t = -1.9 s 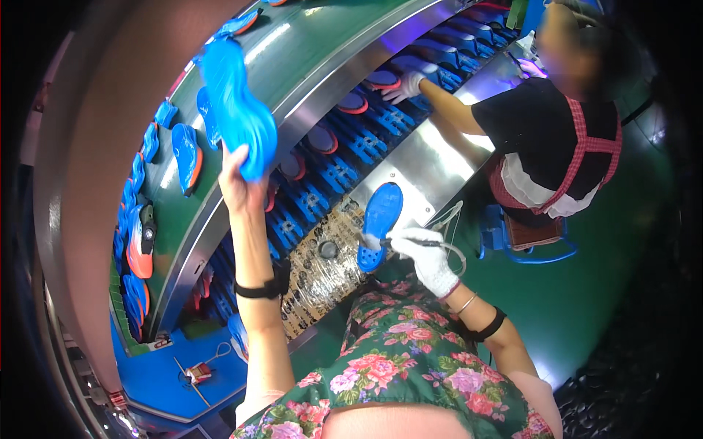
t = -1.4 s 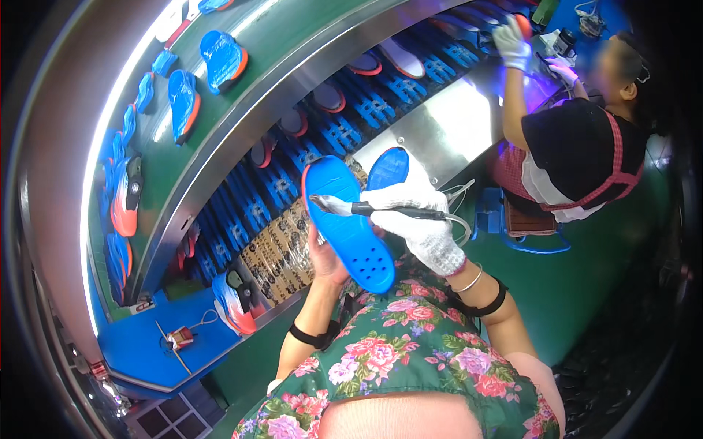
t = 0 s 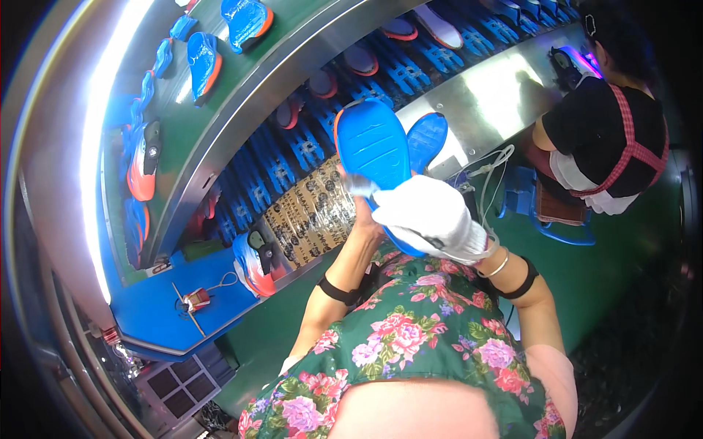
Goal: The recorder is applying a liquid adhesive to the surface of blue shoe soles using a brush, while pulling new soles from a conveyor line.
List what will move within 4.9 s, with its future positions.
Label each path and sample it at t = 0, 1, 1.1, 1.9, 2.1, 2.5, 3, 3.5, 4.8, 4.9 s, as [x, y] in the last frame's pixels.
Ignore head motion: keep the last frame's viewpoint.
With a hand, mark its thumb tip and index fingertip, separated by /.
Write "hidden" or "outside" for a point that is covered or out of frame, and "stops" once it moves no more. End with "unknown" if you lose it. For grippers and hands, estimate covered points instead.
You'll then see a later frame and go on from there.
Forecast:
glue brush with feed tube: [376, 194] [380, 224] [388, 220] [388, 222] [388, 235] [424, 165] [423, 182] [408, 125] [395, 179] [395, 206]
blue shoe sole with orange edge: [379, 167] [350, 154] [346, 150] [393, 156] [397, 158] [390, 159] [395, 163] [398, 163] [367, 126] [364, 131]
left hand: [329, 175]/[385, 149] [302, 159]/[366, 134] [302, 160]/[364, 134] [343, 116]/[410, 128] [363, 113]/[409, 128] [366, 142]/[400, 136] [342, 179]/[398, 161] [359, 173]/[412, 151] [346, 149]/[404, 120] [339, 149]/[407, 124]
right hand: [395, 216]/[383, 206] [401, 233]/[391, 222] [403, 233]/[396, 222] [406, 243]/[397, 232] [408, 248]/[395, 243] [435, 172]/[429, 156] [433, 195]/[430, 179] [432, 161]/[425, 143] [408, 208]/[398, 197] [414, 223]/[406, 214]

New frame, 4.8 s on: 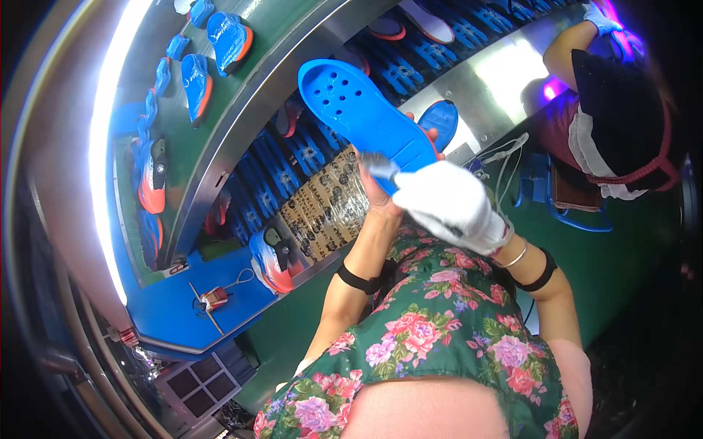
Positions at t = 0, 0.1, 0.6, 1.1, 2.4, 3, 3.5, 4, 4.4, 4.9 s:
glue brush with feed tube: [395, 178] [397, 205] [403, 200] [404, 218] [407, 195] [445, 103] [483, 160] [451, 173] [445, 174] [449, 167]
blue shoe sole with orange edge: [368, 123] [365, 129] [367, 125] [381, 116] [417, 106] [412, 126] [288, 70] [251, 18] outside [240, 20]
left hand: [347, 148]/[406, 115] [341, 148]/[408, 119] [334, 142]/[393, 113] [338, 141]/[414, 121] [361, 115]/[427, 107] [374, 135]/[430, 128] [221, 145]/[302, 43] [266, 35]/[228, 49] outside outside
right hand: [412, 206]/[399, 197] [418, 222]/[407, 214] [420, 220]/[410, 213] [422, 229]/[416, 218] [426, 216]/[423, 207] [458, 136]/[443, 124] [494, 168]/[493, 154] [460, 175]/[457, 164] [447, 175]/[442, 166] [453, 174]/[452, 164]

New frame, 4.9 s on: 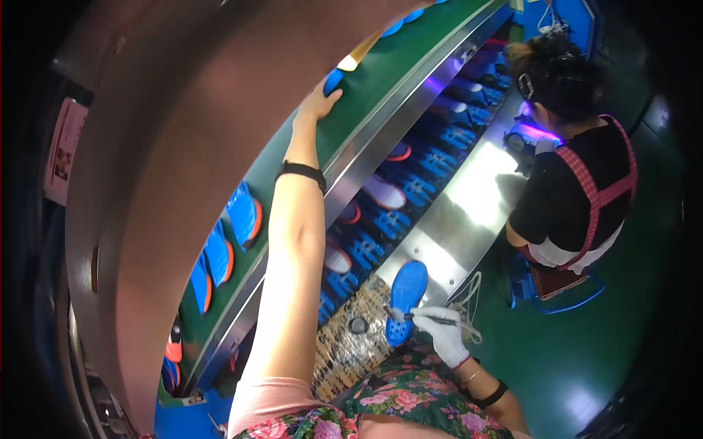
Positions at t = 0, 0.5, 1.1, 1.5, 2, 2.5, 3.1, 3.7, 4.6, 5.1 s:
glue brush with feed tube: [413, 317] [405, 316] [415, 304] [369, 325] [352, 301] [352, 334] [362, 349] [371, 353] [381, 384] [382, 364]
blue shoe sole with orange edge: [333, 81] [284, 114] [342, 335] [368, 327] [377, 329] [373, 331] [364, 335] [342, 331] [352, 319] [380, 312]
left hand: [342, 91]/[322, 76] [257, 120]/[260, 120] [340, 361]/[351, 333] [328, 346]/[356, 313] [336, 334]/[369, 298] [333, 339]/[376, 306] [317, 343]/[364, 311] [306, 338]/[360, 315] [304, 314]/[359, 294] [340, 287]/[385, 283]
right hand: [417, 321]/[415, 314] [407, 318]/[404, 312] [426, 302]/[421, 296] [383, 328]/[376, 316] [374, 321]/[362, 317] [376, 354]/[356, 349] [384, 365]/[370, 361] [391, 369]/[377, 364] [403, 391]/[391, 385] [399, 377]/[388, 372]

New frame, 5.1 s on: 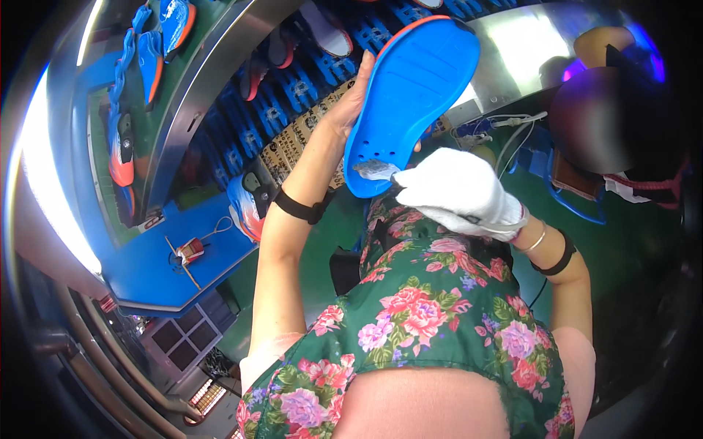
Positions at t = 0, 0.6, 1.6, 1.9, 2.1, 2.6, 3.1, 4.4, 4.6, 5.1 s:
glue brush with feed tube: [399, 178] [444, 123] [436, 67] [426, 73] [427, 93] [413, 102] [418, 136] [411, 189] [423, 150] [417, 189]
blue shoe sole with orange edge: [404, 104] [402, 96] [414, 103] [420, 110] [410, 106] [390, 76] [382, 67] [406, 63] [428, 67] [428, 60]
left hand: [359, 52]/[419, 70] [368, 65]/[429, 76] [374, 113]/[419, 98] [391, 120]/[432, 106] [373, 114]/[420, 98] [354, 95]/[413, 66] [334, 89]/[401, 53] [340, 66]/[428, 64] [355, 60]/[439, 71] [366, 53]/[441, 60]
right hand: [416, 206]/[405, 194] [457, 136]/[451, 117] [464, 111]/[456, 86] [449, 125]/[428, 100] [448, 123]/[442, 104] [433, 147]/[421, 123] [436, 158]/[430, 144] [434, 210]/[424, 200] [448, 184]/[438, 169] [436, 206]/[430, 196]

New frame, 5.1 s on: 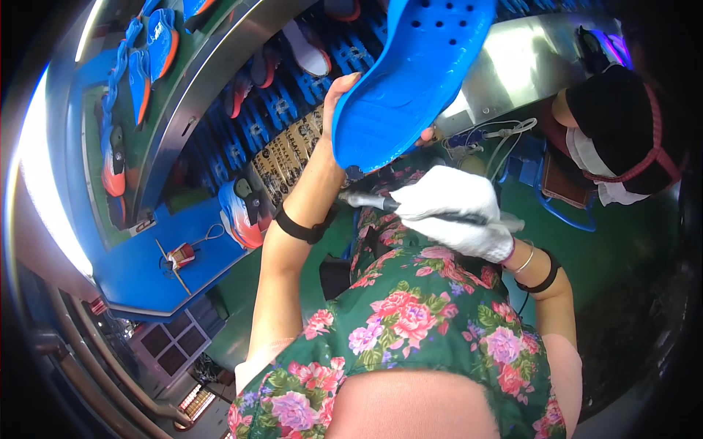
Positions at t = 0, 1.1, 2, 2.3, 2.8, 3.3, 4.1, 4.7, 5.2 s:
glue brush with feed tube: [394, 205] [485, 152] [432, 135] [451, 129] [457, 135] [443, 128] [409, 142] [375, 95] [369, 136]
blue shoe sole with orange edge: [406, 79] [310, 77] outside outside stops
blue shoe sole with orange edge: hidden hidden hidden hidden hidden hidden [383, 142] [383, 132] [381, 128]
left hand: [349, 69]/[425, 75] [240, 138]/[354, 61] outside unknown
right hand: [413, 222]/[407, 213] [495, 171]/[495, 154] [437, 139]/[432, 127] [453, 133]/[450, 123] [461, 140]/[462, 131] [442, 133]/[439, 121] [427, 156]/[418, 135] [396, 145]/[375, 117] [397, 161]/[387, 150]

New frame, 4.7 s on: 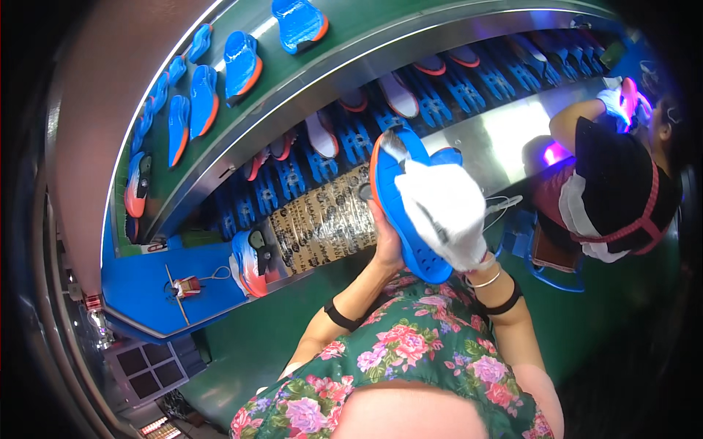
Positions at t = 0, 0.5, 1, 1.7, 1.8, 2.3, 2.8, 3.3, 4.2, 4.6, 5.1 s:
glue brush with feed tube: [405, 165] [399, 194] [412, 179] [410, 215] [403, 238] [421, 228] [406, 257] [410, 240] [449, 206] [454, 180] [432, 194]
blue shoe sole with orange edge: [400, 203] [399, 199] [389, 190] [379, 177] [375, 175] [372, 172] [402, 179] [419, 185] [423, 187] [419, 189] [418, 190]
left hand: [364, 200]/[406, 179] [357, 193]/[409, 174] [344, 186]/[394, 168] [331, 179]/[409, 181] [326, 179]/[403, 178] [322, 171]/[394, 165] [358, 143]/[415, 155] [399, 136]/[421, 154] [379, 187]/[423, 182] [383, 191]/[428, 182] [388, 203]/[429, 190]
right hand: [416, 204]/[405, 180] [417, 216]/[413, 203] [425, 211]/[420, 196] [419, 246]/[412, 235] [416, 259]/[410, 247] [431, 251]/[428, 242] [423, 281]/[413, 272] [426, 261]/[419, 252] [457, 221]/[458, 210] [464, 204]/[465, 192] [449, 226]/[445, 213]

